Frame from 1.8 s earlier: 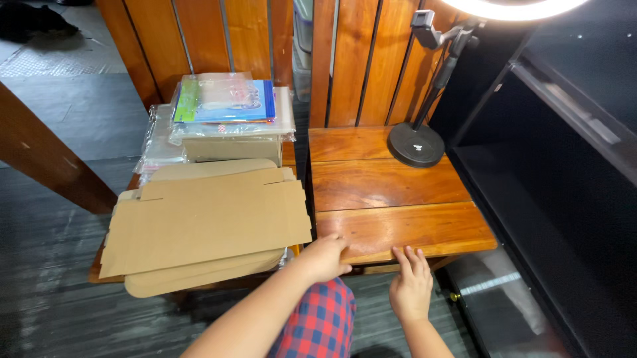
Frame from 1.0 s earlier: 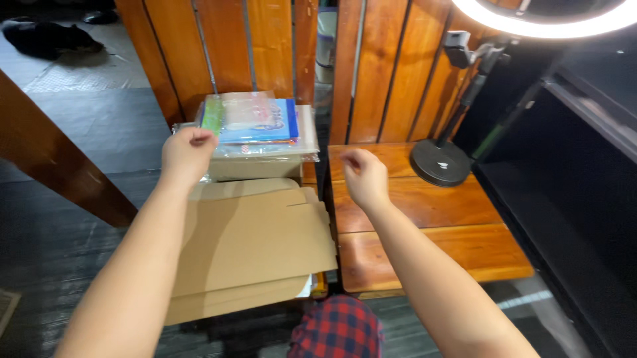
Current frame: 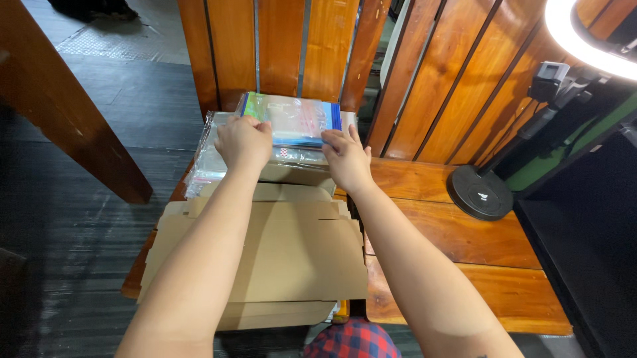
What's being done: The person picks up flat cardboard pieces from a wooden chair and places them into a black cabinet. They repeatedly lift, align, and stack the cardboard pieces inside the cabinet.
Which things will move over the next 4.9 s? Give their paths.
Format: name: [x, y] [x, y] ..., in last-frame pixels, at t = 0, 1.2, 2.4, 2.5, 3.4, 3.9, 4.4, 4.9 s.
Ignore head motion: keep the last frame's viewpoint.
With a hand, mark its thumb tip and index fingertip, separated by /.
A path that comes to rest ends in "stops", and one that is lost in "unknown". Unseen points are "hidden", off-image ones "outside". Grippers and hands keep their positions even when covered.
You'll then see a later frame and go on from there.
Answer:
small pack of clear plastic bags: [294, 119] [326, 153] outside outside hidden hidden hidden hidden
left hand: [266, 126]/[258, 128] [301, 169]/[293, 164] outside outside unknown
right hand: [324, 147]/[321, 135] [358, 174]/[364, 160] outside unknown

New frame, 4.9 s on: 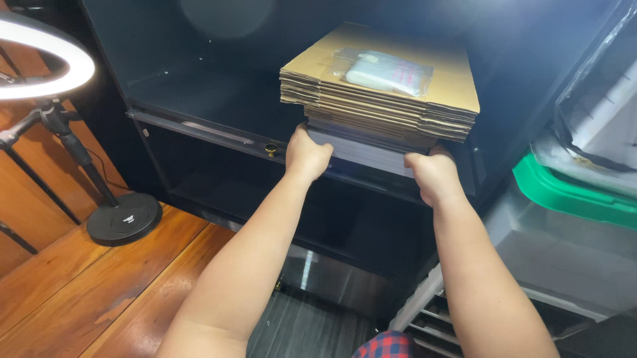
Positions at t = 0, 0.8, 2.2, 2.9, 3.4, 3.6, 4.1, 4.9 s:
small pack of clear plastic bags: [384, 74] [354, 69] [168, 35] stops
thick stack of brown cardboard and white sheets: [376, 108] [347, 102] [187, 68] [175, 66] [177, 67] [180, 68] [167, 65] outside
left hand: [326, 147]/[307, 127] [308, 146]/[288, 124] [162, 104]/[138, 90] [148, 95]/[133, 83] [149, 93]/[125, 80] [150, 93]/[126, 79] [156, 117]/[132, 105] [171, 325]/[163, 310]
right hand: [400, 158]/[422, 152] [380, 164]/[397, 154] [217, 127]/[230, 113] [199, 116]/[220, 105] [208, 117]/[221, 103] [207, 115]/[218, 105] [205, 117]/[232, 94] [264, 275]/[261, 267]

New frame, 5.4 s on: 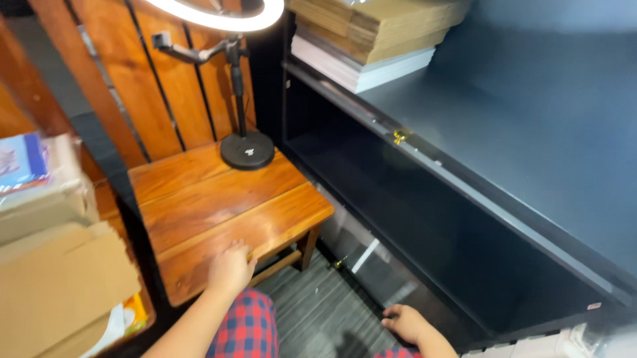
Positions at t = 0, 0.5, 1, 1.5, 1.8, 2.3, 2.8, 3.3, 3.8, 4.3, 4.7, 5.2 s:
bundle of die-cut cardboard box blanks: [55, 293] [55, 293] [55, 293] [55, 293] [55, 293] outside outside outside outside outside [170, 302] [289, 232]
left hand: [254, 259]/[250, 252] [249, 262]/[244, 263] [109, 349]/[121, 332] outside outside outside outside outside outside outside [157, 327]/[143, 312] [268, 235]/[250, 215]
right hand: [381, 323]/[383, 316] [366, 317]/[366, 315] [321, 295]/[322, 289] [177, 270]/[184, 264] [117, 276]/[133, 266] [111, 271]/[120, 264] [112, 279]/[123, 274] [117, 303]/[112, 297] [125, 354]/outside [157, 297]/[142, 312] [252, 285]/[244, 259] [328, 256]/[332, 235]

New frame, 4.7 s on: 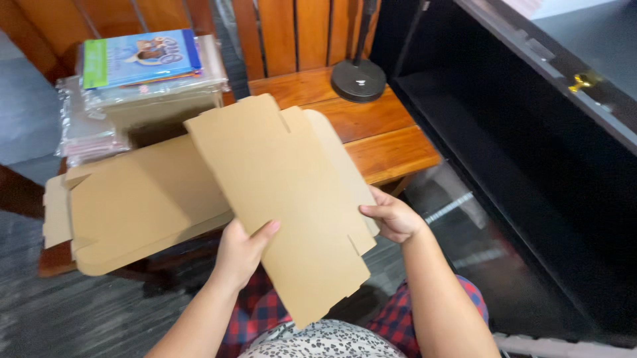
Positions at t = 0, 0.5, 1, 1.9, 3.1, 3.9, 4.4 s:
bundle of die-cut cardboard box blanks: [289, 204] [389, 170] [399, 168] [410, 149] [349, 164] [342, 155] [349, 155]
left hand: [283, 219]/[270, 206] [371, 168]/[354, 146] [442, 193]/[408, 157] [440, 166]/[409, 132] [294, 165]/[278, 146] [287, 175]/[272, 159] [288, 174]/[273, 158]
right hand: [357, 209]/[350, 184] [429, 201]/[435, 183] [442, 202]/[441, 195] [443, 165]/[447, 150] [435, 184]/[447, 178] [411, 177]/[423, 164] [359, 193]/[361, 174]

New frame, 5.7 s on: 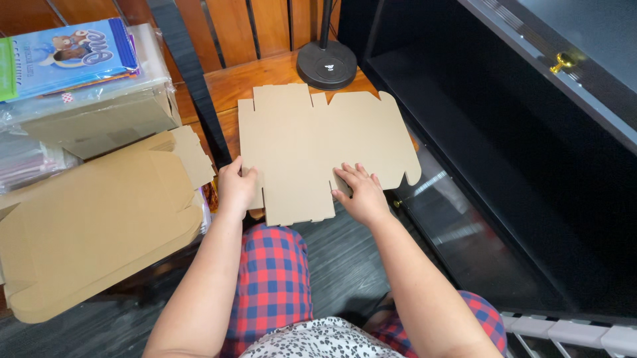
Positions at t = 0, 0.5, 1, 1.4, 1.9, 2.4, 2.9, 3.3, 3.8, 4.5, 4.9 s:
single die-cut cardboard box blank: [316, 147] [316, 147] [316, 147] [322, 147] [324, 145] [315, 142] [275, 151] [277, 151] [286, 144] [345, 133] [342, 129]
left hand: [256, 169]/[241, 159] [275, 186]/[256, 167] [273, 187]/[256, 167] [273, 187]/[256, 167] [272, 187]/[255, 169] [228, 148]/[246, 156] [216, 151]/[226, 151] [230, 166]/[227, 167] [219, 159]/[242, 151] [301, 178]/[290, 166] [280, 177]/[271, 163]
right hand: [334, 192]/[335, 170] [368, 175]/[375, 161] [415, 178]/[421, 169] [424, 170]/[427, 165] [425, 150]/[425, 145] [353, 152]/[345, 142] [323, 172]/[332, 162] [322, 168]/[324, 164] [332, 166]/[332, 156] [329, 176]/[340, 167] [403, 151]/[401, 147]

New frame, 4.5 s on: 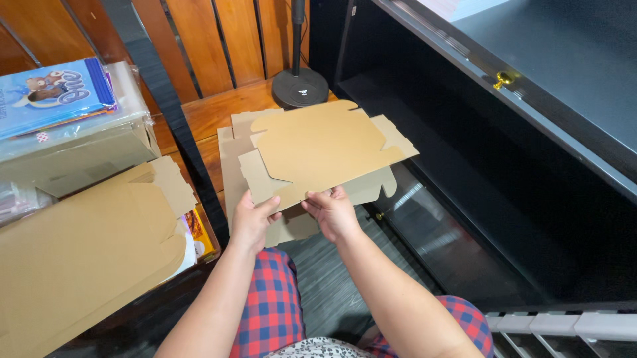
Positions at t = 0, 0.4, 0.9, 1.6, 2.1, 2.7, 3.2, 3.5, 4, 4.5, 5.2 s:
single die-cut cardboard box blank: [320, 152] [317, 148] [374, 123] outside outside [631, 84] [635, 83] [631, 84] [614, 92] stops
left hand: [281, 198]/[270, 188] [261, 199]/[251, 185] [285, 182]/[276, 163] [481, 93]/[463, 66] [506, 52]/[495, 25] [505, 53]/[499, 31] [509, 54]/[499, 39] [509, 53]/[499, 40] [444, 62]/[436, 43] [266, 187]/[254, 174] [254, 216]/[219, 202]
right hand: [309, 194]/[319, 184] [376, 165]/[374, 161] [458, 150]/[457, 148] outside outside outside outside outside outside [460, 178]/[462, 170] [304, 208]/[309, 188]

